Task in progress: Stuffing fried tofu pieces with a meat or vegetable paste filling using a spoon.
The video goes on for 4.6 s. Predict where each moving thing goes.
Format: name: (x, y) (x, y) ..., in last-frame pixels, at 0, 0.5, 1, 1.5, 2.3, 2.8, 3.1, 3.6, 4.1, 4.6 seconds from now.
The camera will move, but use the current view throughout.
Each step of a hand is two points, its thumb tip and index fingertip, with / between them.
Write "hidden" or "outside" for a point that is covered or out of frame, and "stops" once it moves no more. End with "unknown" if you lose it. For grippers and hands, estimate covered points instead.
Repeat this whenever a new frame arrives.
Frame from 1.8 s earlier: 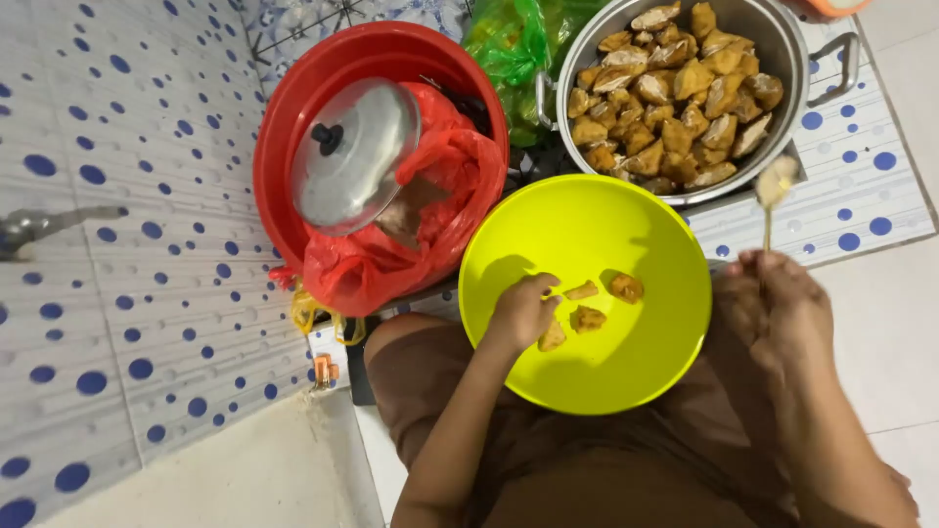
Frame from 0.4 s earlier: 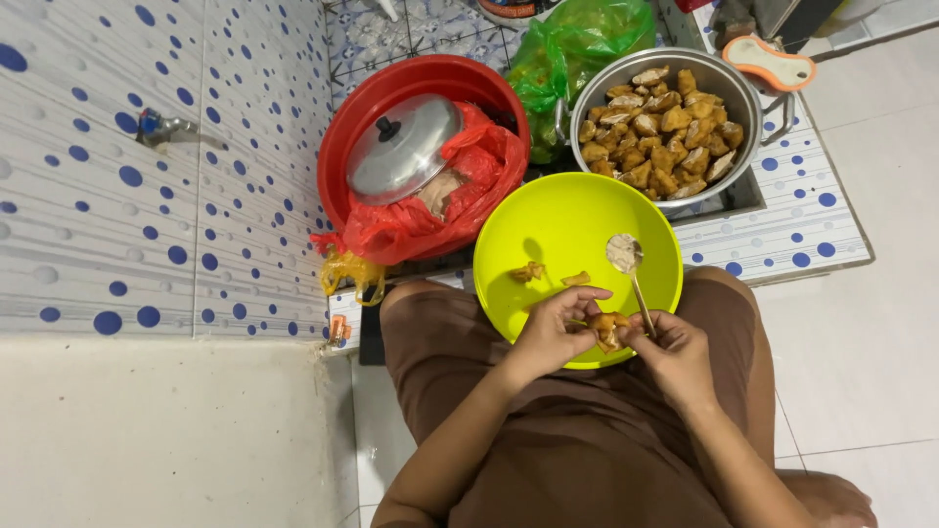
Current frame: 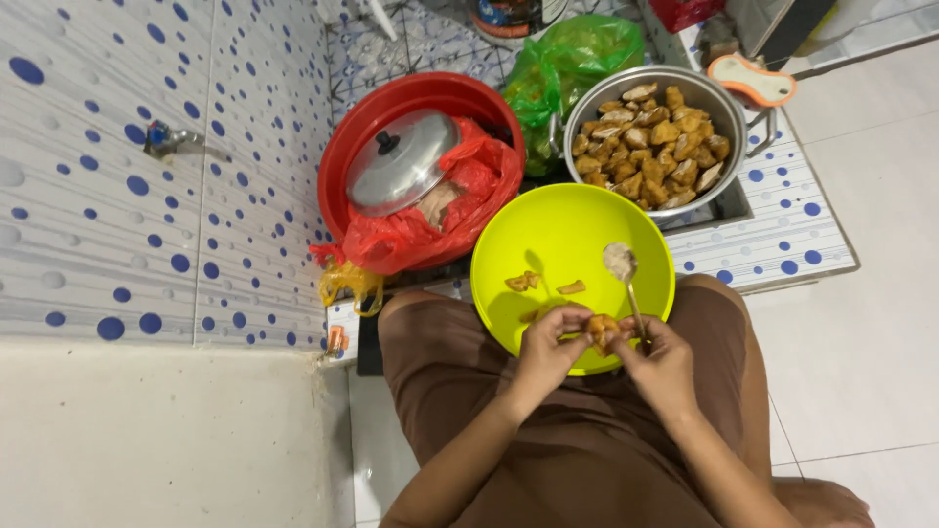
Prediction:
metal spoon: (629, 290) (612, 301) (621, 296) (608, 296) (568, 261) (476, 189) (451, 188) (464, 220) (456, 201) (455, 216)
fried tofu piece: (602, 331) (594, 343) (591, 340) (587, 334) (557, 309) (561, 300) (544, 293) stops
left hand: (590, 336)/(590, 310) (580, 342)/(587, 323) (596, 346)/(586, 321) (583, 328)/(583, 311) (543, 307)/(542, 301) (548, 302)/(547, 294) (535, 288)/(534, 281) stops
right hand: (609, 336)/(620, 326) (612, 352)/(612, 337) (607, 345)/(608, 329) (601, 345)/(603, 327) (565, 308)/(568, 293) (506, 202)/(492, 191) (465, 188)/(465, 195) (500, 228)/(473, 216) (476, 202)/(478, 207) (468, 210)/(458, 225)

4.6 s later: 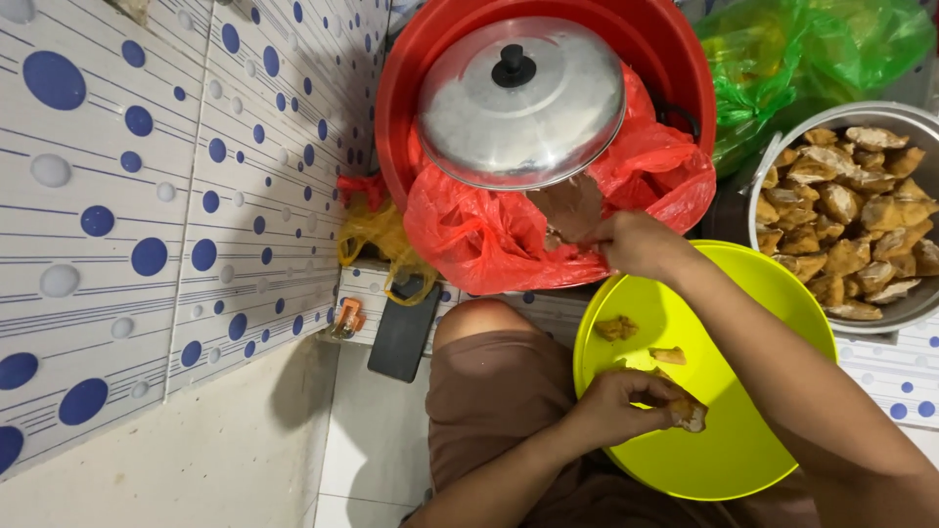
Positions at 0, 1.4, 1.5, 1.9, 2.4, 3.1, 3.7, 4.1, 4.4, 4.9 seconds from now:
metal spoon: (584, 241) (573, 199) (581, 222) (602, 299) (581, 213) (581, 235) (694, 294) (732, 424) (738, 449) (741, 496)
fried tofu piece: (690, 415) (681, 404) (681, 407) (675, 408) (678, 404) (680, 406) (665, 383) (670, 399) (693, 427) (708, 471)
left hand: (685, 414)/(689, 406) (670, 406)/(669, 390) (673, 409)/(670, 394) (673, 408)/(670, 398) (672, 404)/(671, 393) (673, 406)/(676, 393) (653, 386)/(654, 369) (661, 392)/(663, 375) (682, 426)/(684, 412) (689, 460)/(689, 450)
right hand: (612, 247)/(579, 250) (605, 223)/(578, 209) (628, 252)/(587, 222) (676, 365)/(624, 303) (616, 229)/(613, 237) (601, 240)/(587, 241) (744, 329)/(725, 314) (771, 483)/(763, 454) (768, 515)/(769, 489) outside

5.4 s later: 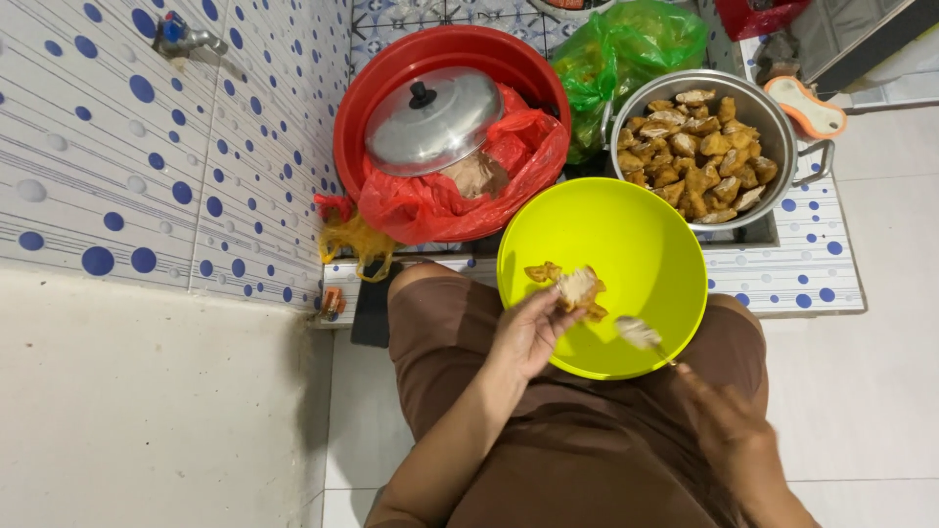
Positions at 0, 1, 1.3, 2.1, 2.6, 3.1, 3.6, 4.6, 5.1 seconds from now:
metal spoon: (656, 346) (650, 355) (646, 339) (637, 350) (689, 337) (647, 355) (660, 309) (680, 193) (751, 76)
fried tofu piece: (577, 289) (584, 306) (602, 332) (608, 329) (573, 297) (611, 348) (619, 355) (684, 228) (740, 108)
left hand: (557, 292)/(558, 289) (574, 305)/(567, 293) (594, 333)/(589, 321) (589, 315)/(591, 308) (554, 292)/(569, 282) (601, 343)/(600, 332) (606, 343)/(619, 334) (587, 287)/(596, 290) (581, 283)/(589, 283)
right hand: (685, 407)/(686, 371) (695, 398)/(678, 371) (687, 392)/(676, 354) (681, 394)/(666, 372) (721, 410)/(723, 377) (692, 407)/(681, 371) (654, 382)/(668, 306) (680, 242)/(684, 222) (741, 103)/(760, 70)

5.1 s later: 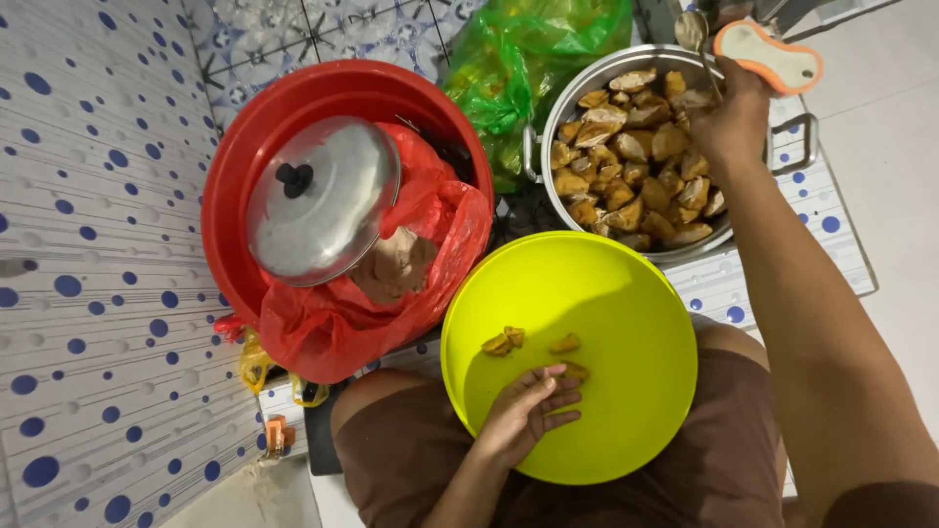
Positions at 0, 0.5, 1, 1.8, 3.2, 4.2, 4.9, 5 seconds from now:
metal spoon: (706, 62) (734, 103) (768, 295) (674, 400) (622, 446) (527, 313) (408, 236) (413, 235)
fried tofu piece: (531, 399) (531, 399) (531, 399) (552, 413) (613, 497) (539, 391) stops
left hand: (552, 379)/(563, 369) (540, 366)/(543, 352) (520, 367)/(528, 355) (543, 425)/(547, 374) (596, 490)/(606, 473) (538, 402)/(535, 381) stops
right hand: (699, 100)/(716, 52) (705, 145)/(716, 131) (743, 340)/(750, 326) (664, 458)/(667, 431) (629, 506)/(629, 478) (555, 346)/(553, 335) (427, 235)/(429, 234) (431, 235)/(439, 237)

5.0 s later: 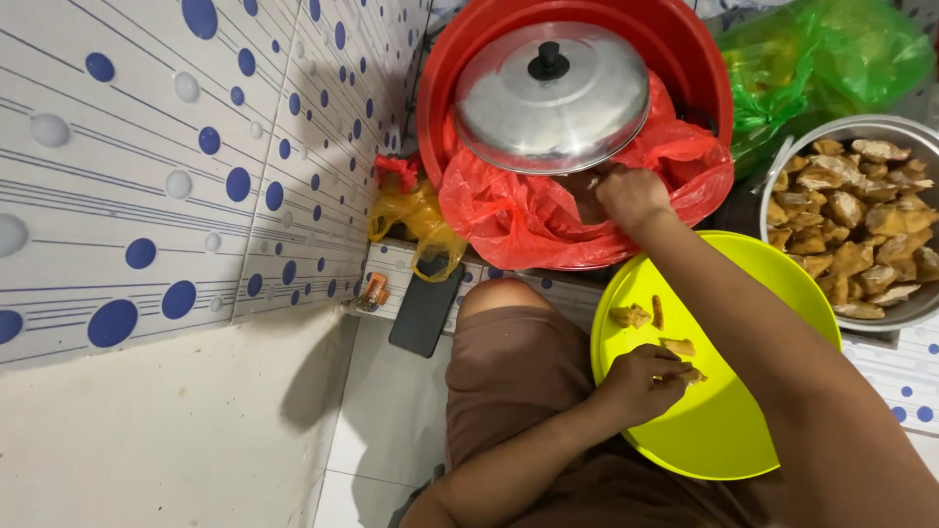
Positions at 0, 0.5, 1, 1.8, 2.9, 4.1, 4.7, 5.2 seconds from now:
metal spoon: (596, 180) (599, 186) (675, 208) (737, 397) (790, 485) (753, 492) (770, 492) (828, 512)
fried tofu piece: (690, 375) (692, 375) (687, 369) (703, 386) (727, 413) (709, 418) (741, 458) (726, 425)
left hand: (685, 380)/(694, 363) (689, 380)/(694, 363) (691, 374)/(694, 360) (691, 378)/(697, 377) (714, 421)/(709, 388) (696, 420)/(693, 397) (724, 445)/(731, 430) (708, 418)/(724, 402)
right hand: (618, 189)/(617, 195) (623, 195)/(631, 197) (707, 224)/(693, 227) (759, 459)/(762, 430) outside/(816, 516) outside/(775, 512) outside outside

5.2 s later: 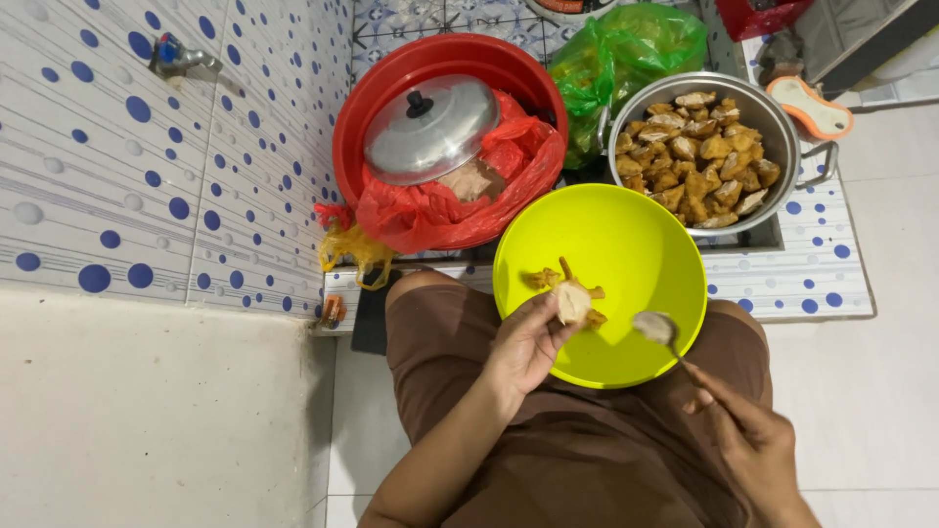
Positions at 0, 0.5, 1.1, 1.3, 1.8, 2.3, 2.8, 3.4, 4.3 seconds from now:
metal spoon: (673, 351) (638, 352) (614, 315) (598, 311) (710, 199) (718, 141) (697, 145) (743, 267) (674, 308)
fried tofu piece: (572, 302) (602, 349) (602, 356) (605, 353) (717, 234) (708, 171) (670, 186) hidden hidden
fried tofu piece: (594, 318) (594, 318) (594, 318) (594, 318) (594, 318) (594, 318) (594, 318) (594, 313) (648, 352)
left hand: (553, 298)/(572, 289) (592, 346)/(596, 338) (595, 342)/(607, 337) (596, 342)/(608, 343) (581, 309)/(605, 316) (575, 305)/(592, 310) (561, 292)/(564, 289) (584, 333)/(592, 319) (632, 344)/(650, 337)
right hand: (704, 402)/(699, 370) (684, 402)/(672, 368) (624, 368)/(625, 309) (618, 364)/(615, 308) (699, 233)/(724, 206) (696, 168)/(724, 145) (694, 175)/(709, 151) (724, 292)/(727, 285) (656, 350)/(663, 337)

